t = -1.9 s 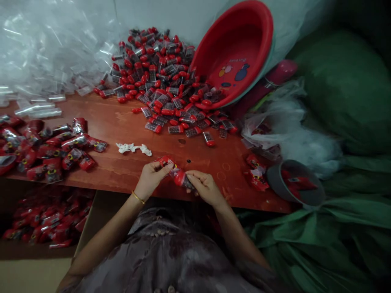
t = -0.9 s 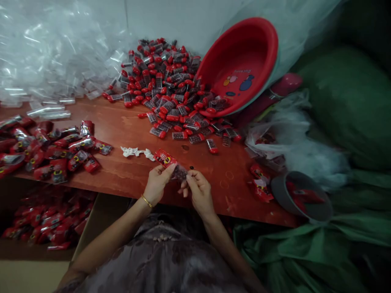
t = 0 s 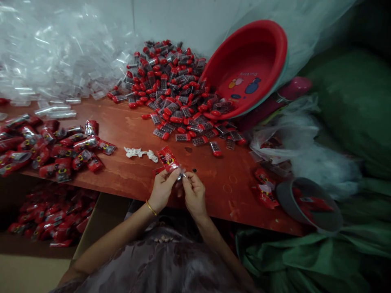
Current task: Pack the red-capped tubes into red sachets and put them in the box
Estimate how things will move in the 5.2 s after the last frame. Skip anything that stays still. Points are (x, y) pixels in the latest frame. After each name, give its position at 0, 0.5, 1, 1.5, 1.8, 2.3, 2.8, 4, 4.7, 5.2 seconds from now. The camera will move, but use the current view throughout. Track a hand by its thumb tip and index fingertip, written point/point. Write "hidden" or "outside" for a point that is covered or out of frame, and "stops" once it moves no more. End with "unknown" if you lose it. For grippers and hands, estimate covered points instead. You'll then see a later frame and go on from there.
red-capped tube: (173, 166) (173, 167) (175, 168) (165, 171) hidden hidden hidden hidden hidden hidden
red printed sachet: (170, 161) (170, 164) (173, 165) (163, 169) (45, 172) (49, 171) stops
red-capped tube: (216, 149) (216, 149) (216, 149) (216, 149) (215, 149) (205, 163) (205, 163) hidden (204, 178) (195, 186)
red printed sachet: hidden hidden hidden hidden hidden (173, 172) (181, 161) (180, 165) (179, 168) (180, 171)
left hand: (180, 169)/(183, 171) (178, 169)/(181, 171) (184, 175)/(186, 175) (159, 165)/(163, 165) (61, 150)/(88, 149) (176, 176)/(174, 164) (181, 161)/(180, 158) (181, 162)/(175, 164) (180, 165)/(177, 169) (182, 168)/(179, 172)
right hand: (183, 176)/(181, 179) (183, 178)/(182, 182) (182, 177)/(181, 181) (168, 169)/(173, 175) (209, 153)/(215, 146) (179, 183)/(181, 170) (185, 171)/(184, 165) (205, 163)/(195, 155) (205, 182)/(205, 175) (196, 191)/(194, 182)

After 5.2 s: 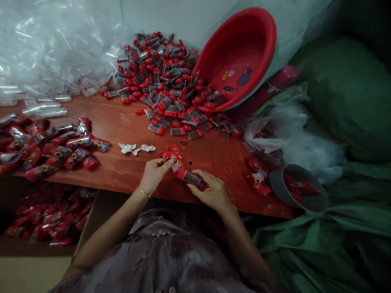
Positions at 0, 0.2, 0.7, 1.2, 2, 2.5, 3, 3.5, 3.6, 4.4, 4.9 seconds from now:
red-capped tube: (190, 177) (187, 176) (186, 171) (173, 162) hidden hidden hidden hidden hidden hidden hidden
red printed sachet: (175, 164) (175, 163) (174, 160) (168, 157) (104, 175) (58, 188) hidden hidden hidden hidden hidden
red-capped tube: hidden hidden hidden hidden hidden hidden hidden (214, 174) (214, 174) (214, 174) (200, 176)
red printed sachet: hidden hidden hidden hidden hidden hidden (172, 156) (170, 158) (170, 158) (175, 161) (178, 168)
left hand: (177, 160)/(174, 165) (178, 161)/(176, 162) (182, 165)/(181, 163) (175, 159)/(175, 161) (105, 145)/(111, 142) (144, 148)/(147, 144) (173, 155)/(173, 154) (170, 153)/(172, 151) (170, 152)/(171, 148) (178, 162)/(173, 162) (181, 163)/(174, 167)
right hand: (191, 183)/(189, 174) (189, 182)/(188, 174) (184, 176)/(185, 167) (180, 171)/(180, 162) (156, 130)/(158, 120) (188, 155)/(185, 142) (193, 165)/(192, 158) (183, 167)/(180, 163) (184, 165)/(181, 160) (181, 162)/(176, 165) (203, 185)/(197, 175)

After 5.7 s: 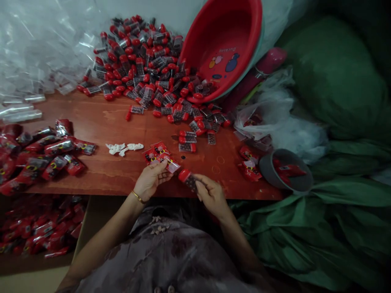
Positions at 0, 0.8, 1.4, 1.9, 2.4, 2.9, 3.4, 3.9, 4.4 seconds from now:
red-capped tube: (189, 181) (181, 175) (165, 165) (158, 160) hidden hidden hidden hidden hidden
red printed sachet: (169, 164) (170, 164) (159, 156) (155, 156) (118, 152) hidden hidden hidden hidden
red-capped tube: (187, 147) (187, 147) (187, 147) (187, 147) (187, 147) (188, 163) (187, 163) (194, 160) (187, 161)
left hand: (170, 160)/(168, 165) (178, 170)/(174, 168) (165, 157)/(164, 160) (163, 159)/(167, 163) (129, 153)/(134, 155) (158, 153)/(155, 144) (163, 151)/(163, 146) (166, 155)/(165, 153) (163, 155)/(158, 159)
right hand: (197, 181)/(189, 177) (188, 176)/(180, 173) (175, 171)/(170, 170) (165, 168)/(164, 170) (159, 153)/(163, 153) (186, 165)/(189, 157) (187, 165)/(187, 158) (171, 155)/(172, 165) (185, 164)/(185, 158)

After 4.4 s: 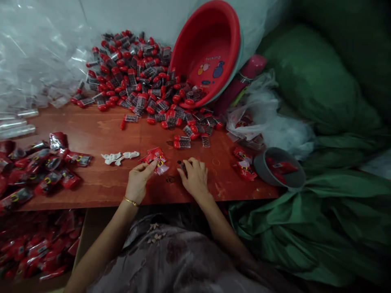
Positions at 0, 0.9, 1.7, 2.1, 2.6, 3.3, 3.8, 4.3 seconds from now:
red-capped tube: (183, 166) (183, 185) (175, 176) (168, 171) (157, 169) hidden hidden hidden
red printed sachet: (160, 165) (165, 171) (161, 165) (163, 164) (152, 162) (76, 162) hidden hidden
red-capped tube: (182, 142) (182, 142) (182, 142) (182, 142) (182, 142) (182, 142) (183, 162) (188, 159)
left hand: (159, 163)/(154, 167) (164, 165)/(161, 172) (167, 171)/(166, 169) (168, 171)/(169, 172) (159, 162)/(161, 163) (86, 159)/(95, 160) (161, 159)/(160, 152) (161, 159)/(162, 153)
right hand: (181, 169)/(181, 163) (185, 190)/(183, 187) (174, 178)/(172, 178) (170, 176)/(168, 177) (160, 175)/(159, 172) (159, 154)/(165, 149) (181, 169)/(184, 159) (171, 166)/(172, 158)

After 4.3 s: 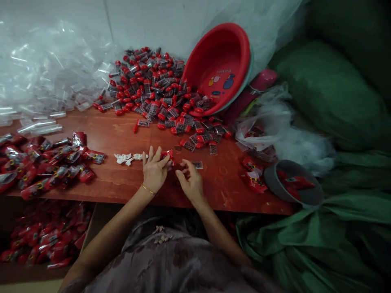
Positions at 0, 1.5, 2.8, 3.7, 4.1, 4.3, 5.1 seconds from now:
red-capped tube: (194, 165) (194, 165) (186, 181) (181, 178) (176, 172) (173, 172) (172, 167)
red printed sachet: (169, 160) (170, 165) (169, 169) (170, 167) (169, 165) (166, 165) (169, 160)
left hand: (168, 162)/(170, 156) (173, 164)/(171, 162) (170, 165)/(170, 169) (179, 172)/(177, 173) (177, 171)/(178, 173) (176, 168)/(177, 169) (173, 170)/(176, 177)
right hand: (178, 169)/(179, 162) (175, 165)/(171, 171) (190, 182)/(191, 182) (187, 179)/(186, 180) (180, 177)/(180, 179) (175, 178)/(176, 180) (180, 175)/(179, 177)

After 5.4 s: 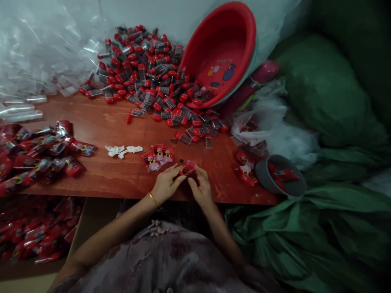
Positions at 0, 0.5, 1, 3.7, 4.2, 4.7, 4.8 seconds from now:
red printed sachet: (188, 168) (190, 175) (191, 175) hidden hidden hidden hidden
red-capped tube: hidden hidden (183, 137) (187, 145) (187, 152) stops
left hand: (185, 176)/(188, 169) (186, 181)/(187, 174) (186, 181)/(186, 173) (146, 173)/(152, 166) (130, 150)/(124, 148) (159, 150)/(158, 143) (169, 155)/(169, 148)
right hand: (189, 178)/(188, 168) (191, 179)/(189, 178) (189, 179)/(186, 175) (190, 147)/(190, 138) (190, 152)/(192, 143) stops

